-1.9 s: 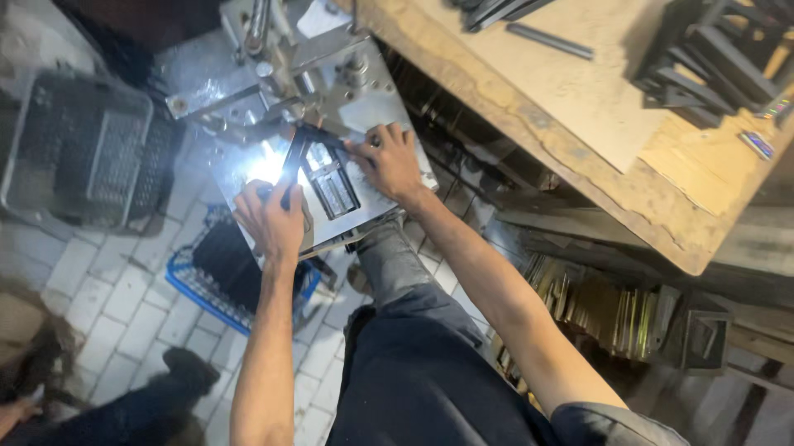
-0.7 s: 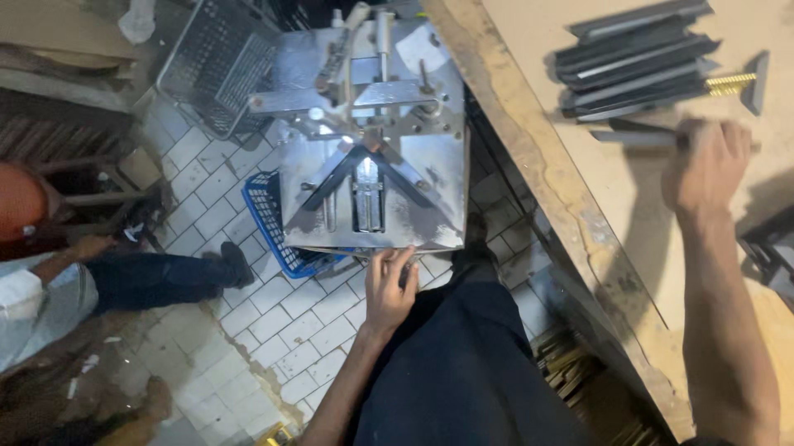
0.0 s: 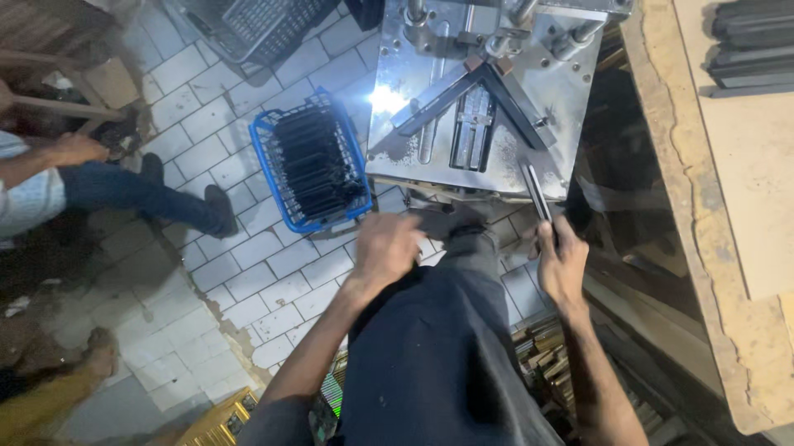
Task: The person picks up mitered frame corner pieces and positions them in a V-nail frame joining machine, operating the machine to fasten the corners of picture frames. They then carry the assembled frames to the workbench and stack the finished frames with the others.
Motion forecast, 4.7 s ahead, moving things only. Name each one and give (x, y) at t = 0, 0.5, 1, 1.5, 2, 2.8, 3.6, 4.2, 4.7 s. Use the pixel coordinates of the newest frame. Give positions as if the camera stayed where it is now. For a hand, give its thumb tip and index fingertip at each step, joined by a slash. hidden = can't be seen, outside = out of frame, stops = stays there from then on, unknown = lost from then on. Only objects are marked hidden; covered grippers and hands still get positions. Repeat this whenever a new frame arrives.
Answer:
black picture frame assembly: (481, 74) (481, 74) (466, 137) (460, 139) (460, 139) (460, 139) (452, 175) (471, 139) (473, 139)
black mitered strip: (540, 204) (509, 106) (521, 129) (511, 113) (504, 114) (503, 122) hidden hidden hidden
black mitered strip: hidden (406, 163) (439, 121) (448, 108) (446, 111) (443, 117) hidden hidden hidden
left hand: (420, 236)/(416, 223) (380, 186)/(380, 169) (409, 147)/(419, 129) (435, 130)/(442, 114) (433, 134)/(439, 115) (434, 134)/(441, 121) (403, 170)/(405, 161) (438, 132)/(435, 111) (438, 131)/(435, 114)
right hand: (537, 221)/(533, 209) (514, 141)/(519, 113) (539, 182)/(544, 162) (528, 151)/(527, 137) (522, 153)/(515, 132) (516, 157)/(513, 135) (515, 166)/(505, 141) (522, 158)/(523, 135) (524, 160)/(522, 133)

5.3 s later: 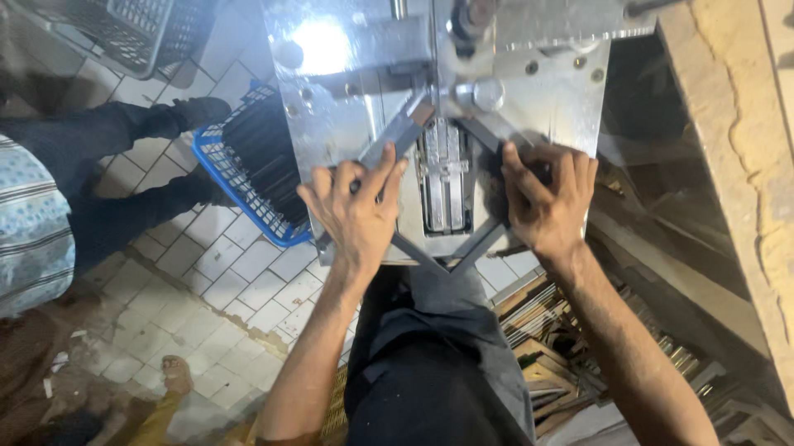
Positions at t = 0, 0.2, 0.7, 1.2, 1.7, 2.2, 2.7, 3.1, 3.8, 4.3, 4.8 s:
black picture frame assembly: (447, 192) (445, 189) (448, 235) (460, 232) (448, 191) (447, 189) (448, 194) (446, 191) (440, 194) (511, 239) outside
left hand: (403, 169)/(392, 149) (403, 159)/(395, 140) (383, 145)/(365, 110) (403, 230)/(383, 205) (398, 156)/(392, 133) (402, 164)/(392, 145) (400, 168)/(390, 154) (403, 159)/(393, 145) (403, 213)/(358, 205) (438, 246)/(444, 232) outside
right hand: (509, 168)/(503, 145) (511, 161)/(502, 138) (429, 189)/(395, 161) (525, 194)/(553, 158) (500, 147)/(501, 130) (496, 158)/(496, 131) (501, 161)/(500, 139) (497, 155)/(494, 133) (489, 158)/(528, 103) (575, 238)/(588, 201) outside

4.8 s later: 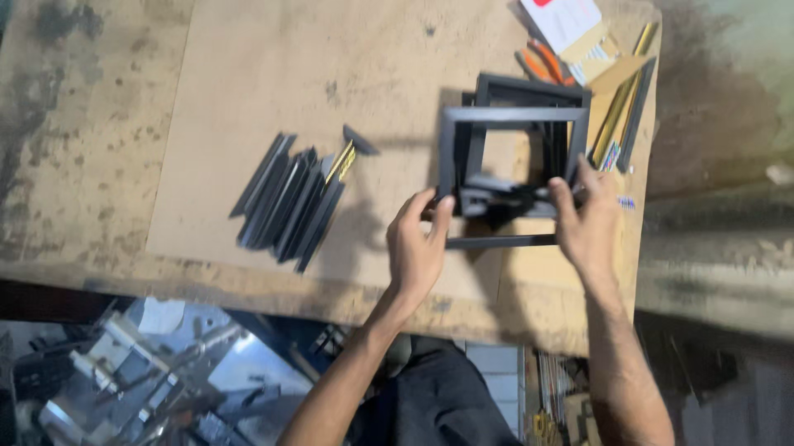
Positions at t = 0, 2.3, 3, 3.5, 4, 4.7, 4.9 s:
stack of black frames: (521, 146) hidden hidden (450, 189) (440, 216) (383, 16) (378, 4)

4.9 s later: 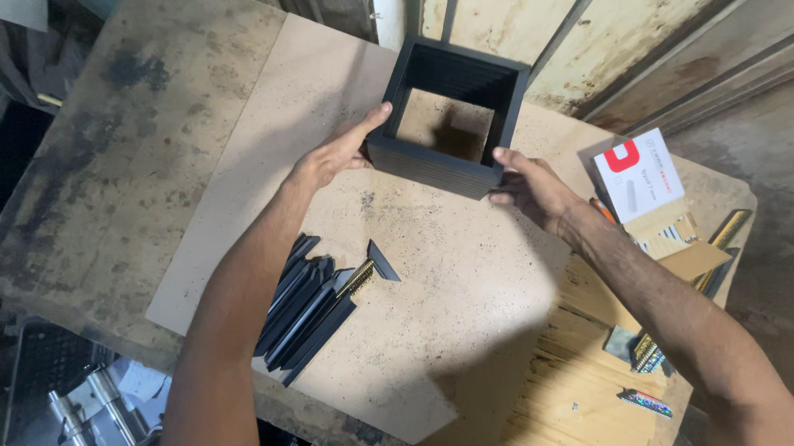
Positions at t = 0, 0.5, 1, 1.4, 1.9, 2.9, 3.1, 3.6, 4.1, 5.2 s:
black mitered strip: hidden hidden hidden hidden (296, 300) outside outside outside stops
pile of black mitered strips: (304, 310) (304, 310) (304, 310) (335, 307) (355, 327) stops
left hand: (386, 108)/(379, 112) (396, 89)/(391, 103) (323, 159)/(303, 132) (337, 294)/(320, 277) (328, 281)/(319, 264) outside outside outside outside outside
right hand: (499, 152)/(490, 172) (488, 148)/(479, 165) (578, 167)/(572, 155) (535, 297)/(527, 288) (484, 329)/(476, 319) outside outside outside outside outside

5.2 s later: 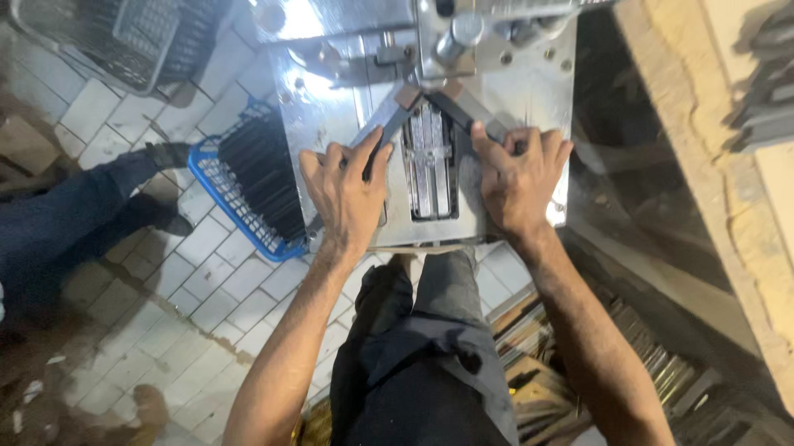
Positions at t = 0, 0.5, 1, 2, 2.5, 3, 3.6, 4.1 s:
black mitered strip: (391, 128) (391, 126) (393, 127) (660, 338) outside outside outside (757, 178)
black mitered strip: (457, 116) (458, 115) (462, 120) (769, 327) outside outside outside outside
left hand: (388, 151)/(380, 132) (390, 149)/(382, 131) (387, 152)/(382, 135) (603, 367)/(616, 369) outside outside outside outside
right hand: (493, 151)/(473, 130) (488, 145)/(475, 127) (490, 156)/(465, 126) (786, 366)/outside outside outside outside outside

